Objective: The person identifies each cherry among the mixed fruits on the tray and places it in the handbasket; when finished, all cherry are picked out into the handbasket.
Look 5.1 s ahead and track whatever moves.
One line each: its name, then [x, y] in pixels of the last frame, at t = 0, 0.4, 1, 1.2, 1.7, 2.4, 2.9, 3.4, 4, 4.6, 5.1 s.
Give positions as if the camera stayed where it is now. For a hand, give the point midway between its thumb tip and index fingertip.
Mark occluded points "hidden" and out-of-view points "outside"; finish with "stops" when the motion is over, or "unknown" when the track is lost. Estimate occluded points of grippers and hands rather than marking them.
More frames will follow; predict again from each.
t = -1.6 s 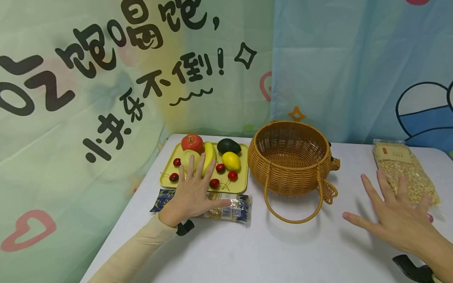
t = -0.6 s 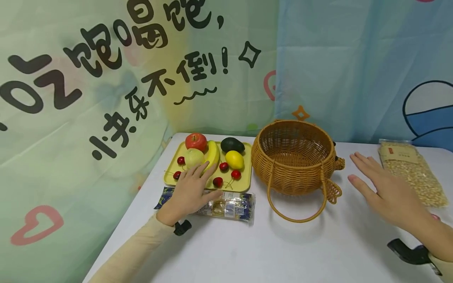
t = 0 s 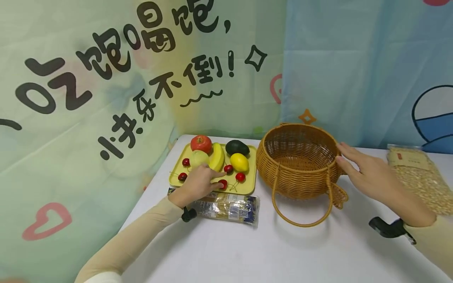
red cherry: [222, 184] [223, 184] [222, 184] [222, 183] [231, 149] [288, 139] [313, 147] [314, 153] [316, 161] [307, 165] [299, 168]
left hand: [231, 178] [232, 182] [232, 182] [231, 181] [240, 153] [296, 141] [319, 150] [316, 159] [318, 165] [322, 159] [325, 149]

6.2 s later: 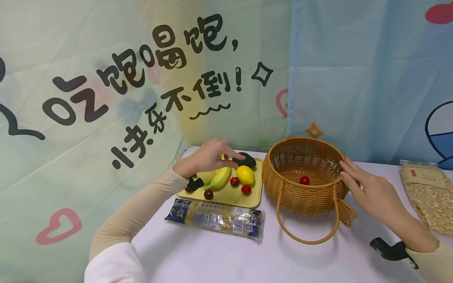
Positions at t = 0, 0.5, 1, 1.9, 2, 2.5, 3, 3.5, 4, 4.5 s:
bright red cherry: [246, 190] [246, 190] [250, 193] [250, 194] [250, 193] [244, 185] [242, 172] [278, 159] [311, 162] [322, 166]
left hand: [248, 165] [252, 187] [255, 191] [257, 192] [257, 192] [251, 185] [251, 174] [284, 160] [315, 165] [324, 170]

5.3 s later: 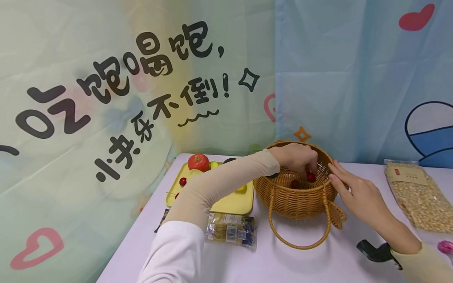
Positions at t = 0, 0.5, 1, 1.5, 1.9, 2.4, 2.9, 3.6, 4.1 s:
left hand: [313, 180] [315, 187] [315, 184] [318, 174] [316, 163] [261, 139] [191, 152] [188, 178] [194, 185]

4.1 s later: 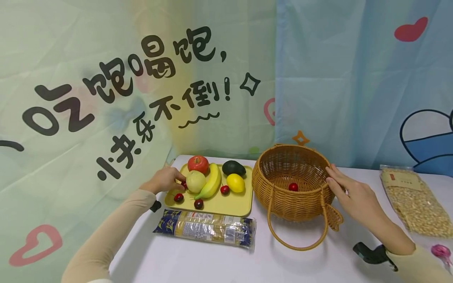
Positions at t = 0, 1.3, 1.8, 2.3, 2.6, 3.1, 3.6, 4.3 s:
deep red cherry: [184, 185] [178, 167] [198, 154] [256, 148] [284, 150] [304, 158] [305, 171] [304, 177]
left hand: [193, 186] [187, 167] [206, 154] [261, 150] [289, 151] [304, 161] [308, 175] [309, 178]

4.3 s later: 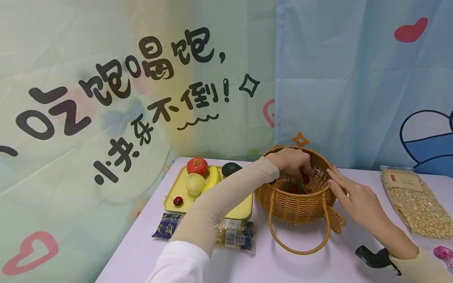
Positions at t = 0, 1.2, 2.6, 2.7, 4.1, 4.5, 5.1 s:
deep red cherry: [305, 178] [306, 189] stops
left hand: [309, 180] [314, 175] [229, 173] [224, 177] [186, 202] [182, 201] [182, 202]

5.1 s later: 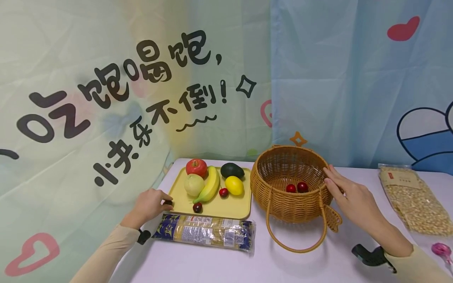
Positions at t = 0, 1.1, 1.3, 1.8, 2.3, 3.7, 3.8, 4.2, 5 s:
dark red cherry: [168, 204] [206, 176] [225, 171] [272, 162] [288, 166] [292, 179] [292, 179] [294, 182] [295, 184]
left hand: [181, 203] [217, 179] [235, 173] [281, 165] [296, 170] [300, 178] [300, 179] [300, 179] [312, 159]

